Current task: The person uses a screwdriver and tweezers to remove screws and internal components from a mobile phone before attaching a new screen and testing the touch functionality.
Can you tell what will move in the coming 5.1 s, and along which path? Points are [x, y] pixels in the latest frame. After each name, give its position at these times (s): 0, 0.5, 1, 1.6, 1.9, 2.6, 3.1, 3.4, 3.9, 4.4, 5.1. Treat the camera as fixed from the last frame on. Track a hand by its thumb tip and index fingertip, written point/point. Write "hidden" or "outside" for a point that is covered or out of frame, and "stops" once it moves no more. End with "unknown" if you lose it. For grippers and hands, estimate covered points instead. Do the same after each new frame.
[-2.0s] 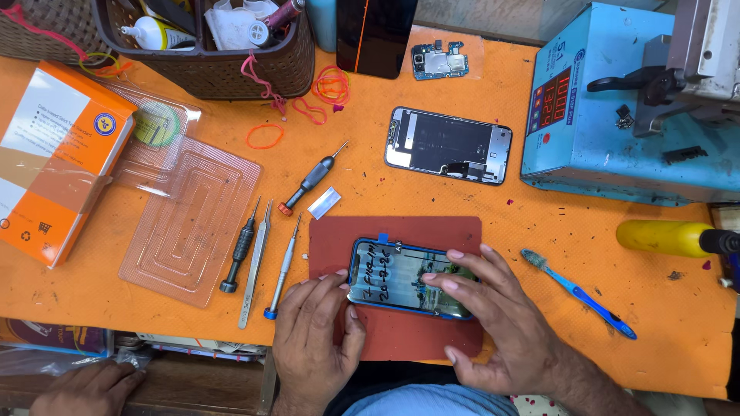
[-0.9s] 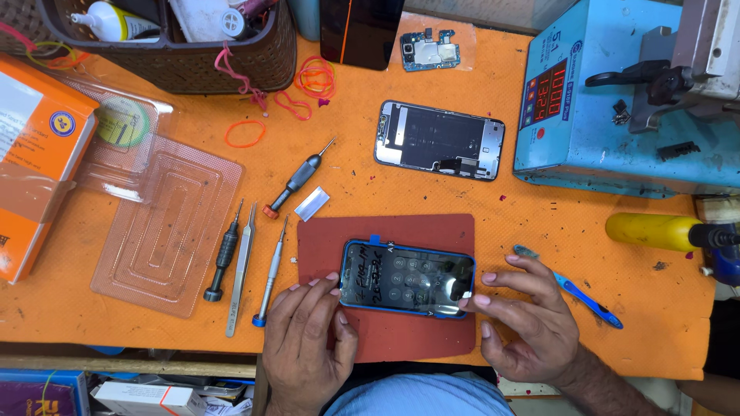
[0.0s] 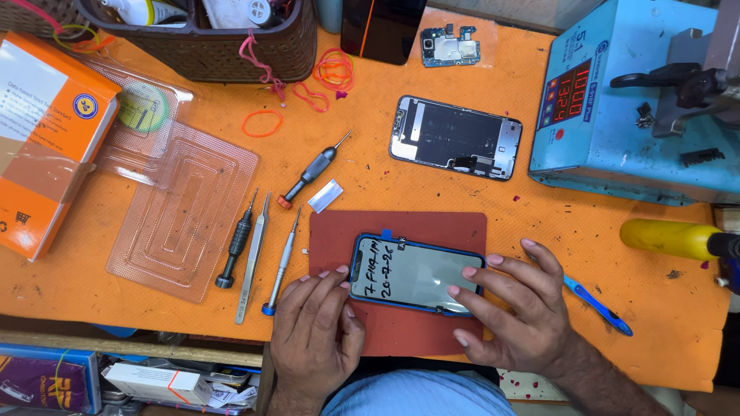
right hand: [453, 334]/[455, 295] [449, 331]/[448, 283] [446, 324]/[442, 279] [419, 344]/[404, 288] [416, 331]/[405, 265] [427, 335]/[418, 282] [439, 339]/[432, 284] [440, 320]/[442, 264] [440, 345]/[434, 303] [413, 347]/[404, 291] [424, 353]/[422, 295]

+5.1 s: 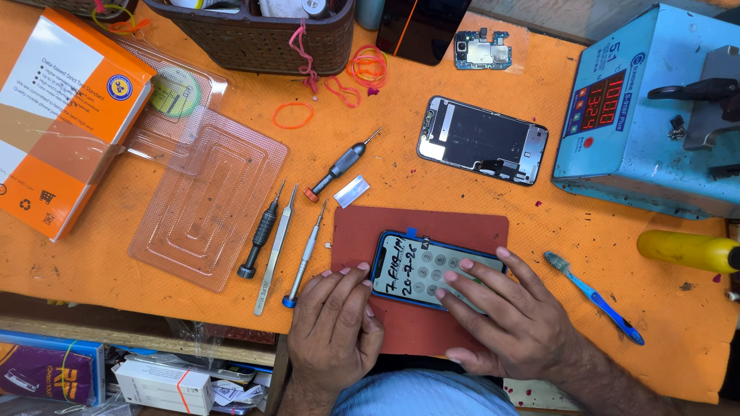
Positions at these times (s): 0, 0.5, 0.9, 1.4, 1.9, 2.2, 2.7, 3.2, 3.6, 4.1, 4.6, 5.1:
right hand: [444, 353]/[444, 295] [443, 347]/[445, 298] [421, 348]/[416, 288] [446, 349]/[450, 297] [431, 349]/[436, 293] [425, 347]/[426, 287] [492, 336]/[508, 279] [486, 333]/[502, 276] [464, 328]/[494, 265] [440, 317]/[445, 223] [440, 322]/[434, 237] [438, 318]/[429, 235]

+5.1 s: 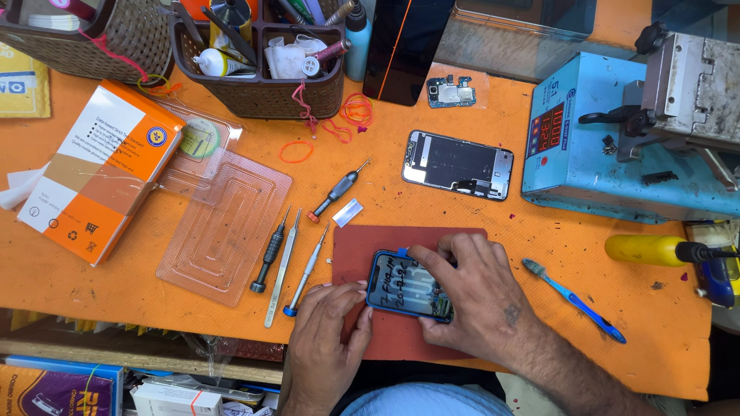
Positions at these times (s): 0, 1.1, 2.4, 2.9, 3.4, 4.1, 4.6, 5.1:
smartphone with blue-edged screen and handwritten marking: [422, 288] [424, 289] [417, 288] [418, 308] [421, 296] [428, 313] stops
left hand: [370, 312]/[358, 289] [369, 313]/[359, 292] [367, 365]/[348, 339] [369, 373]/[350, 344] [404, 364]/[354, 298] [409, 353]/[395, 282] [409, 363]/[374, 278] [411, 359]/[383, 281]
right hand: [427, 324]/[412, 246] [465, 335]/[454, 267] [408, 325]/[411, 239] [408, 322]/[411, 285] [429, 301]/[428, 277] [454, 347]/[452, 289] [462, 354]/[457, 280] [465, 352]/[458, 273]

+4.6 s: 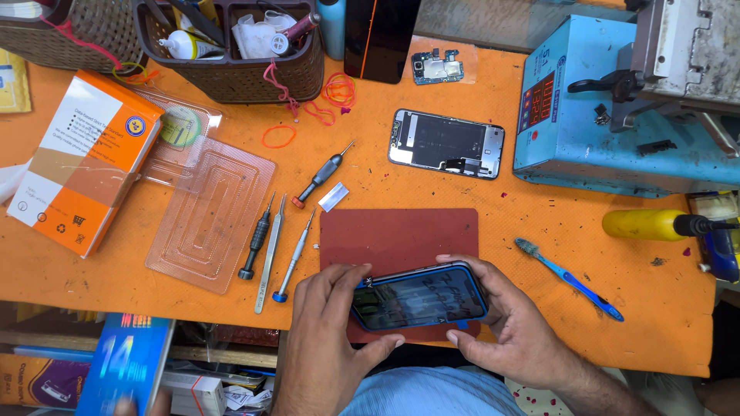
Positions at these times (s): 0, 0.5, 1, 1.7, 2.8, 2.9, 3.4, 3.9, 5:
left hand: [398, 346]/[362, 263] [400, 342]/[369, 265] [401, 339]/[378, 273] [395, 337]/[377, 253] [391, 337]/[373, 255] [393, 337]/[372, 257] [393, 339]/[376, 273] [393, 337]/[377, 279] [390, 342]/[394, 288]
right hand: [452, 336]/[446, 262] [456, 334]/[448, 255] [470, 333]/[453, 253] [454, 332]/[448, 244] [453, 325]/[446, 243] [453, 337]/[447, 244] [466, 314]/[451, 252] [470, 330]/[450, 259] [476, 318]/[450, 264]

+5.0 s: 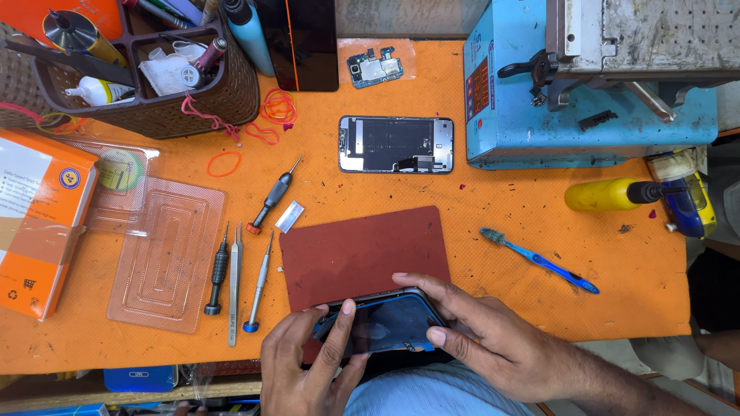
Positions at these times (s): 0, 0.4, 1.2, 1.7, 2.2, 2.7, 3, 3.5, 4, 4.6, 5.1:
smartphone with blue-edged screen and handwritten marking: [379, 324] [378, 326] [383, 338] outside outside outside [399, 358] outside outside outside outside
left hand: [364, 362]/[353, 311] [366, 364]/[356, 310] [383, 382]/[350, 322] outside outside [379, 410]/[377, 398] [381, 385]/[373, 361] outside outside outside outside
right hand: [433, 332]/[404, 277] [425, 318]/[397, 295] [436, 326]/[411, 310] [463, 400]/[438, 393] outside/[426, 411] [448, 381]/[424, 362] [430, 357]/[420, 324] outside outside outside outside

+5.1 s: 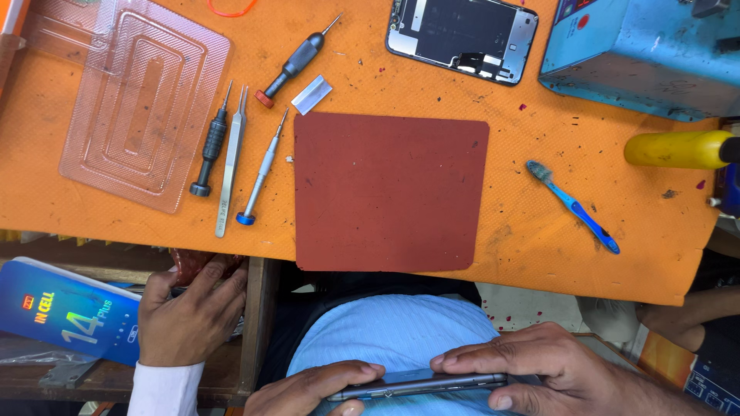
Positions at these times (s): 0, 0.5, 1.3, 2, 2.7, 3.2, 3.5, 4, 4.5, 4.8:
smartphone with blue-edged screen and handwritten marking: [416, 385] [417, 393] [429, 395] [437, 355] [452, 368] [453, 382] [456, 405] [468, 413] outside outside
left hand: [359, 396]/[364, 373] [361, 406]/[368, 380] [410, 408]/[407, 380] [386, 367]/[393, 316] [400, 353]/[451, 312] [461, 379]/[420, 363] [422, 391]/[404, 393] [435, 403]/[405, 408] [440, 408]/outside [437, 415]/outside
right hand: [494, 397]/[451, 365] [500, 404]/[451, 376] [469, 404]/[447, 375] [457, 341]/[438, 313] [468, 346]/[443, 340] [548, 357]/[495, 341] [506, 403]/[471, 388] outside/[477, 394] outside/[468, 406] outside/[464, 413]

